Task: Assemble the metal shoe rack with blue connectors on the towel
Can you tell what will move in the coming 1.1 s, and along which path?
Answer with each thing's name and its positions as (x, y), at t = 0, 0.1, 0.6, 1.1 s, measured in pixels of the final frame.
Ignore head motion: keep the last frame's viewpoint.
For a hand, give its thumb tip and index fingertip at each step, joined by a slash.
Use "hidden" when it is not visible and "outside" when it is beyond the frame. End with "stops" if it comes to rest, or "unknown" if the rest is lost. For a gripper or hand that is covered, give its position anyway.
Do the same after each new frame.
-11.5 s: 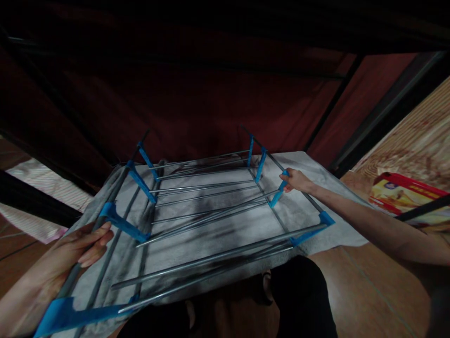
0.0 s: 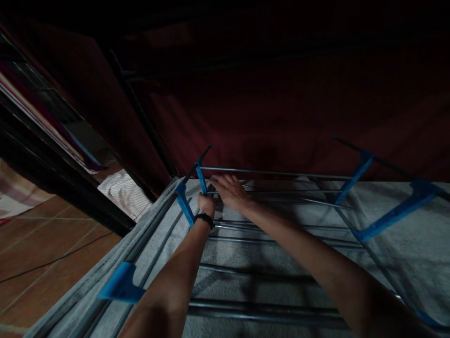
silver metal rod: (276, 173) (276, 173) (276, 174) (278, 182)
left hand: (210, 197)/(205, 191) (206, 191)/(198, 183) (199, 174)/(195, 166) (204, 182)/(205, 179)
right hand: (218, 187)/(209, 181) (218, 174)/(211, 165) (220, 175)/(206, 168) (217, 189)/(208, 185)

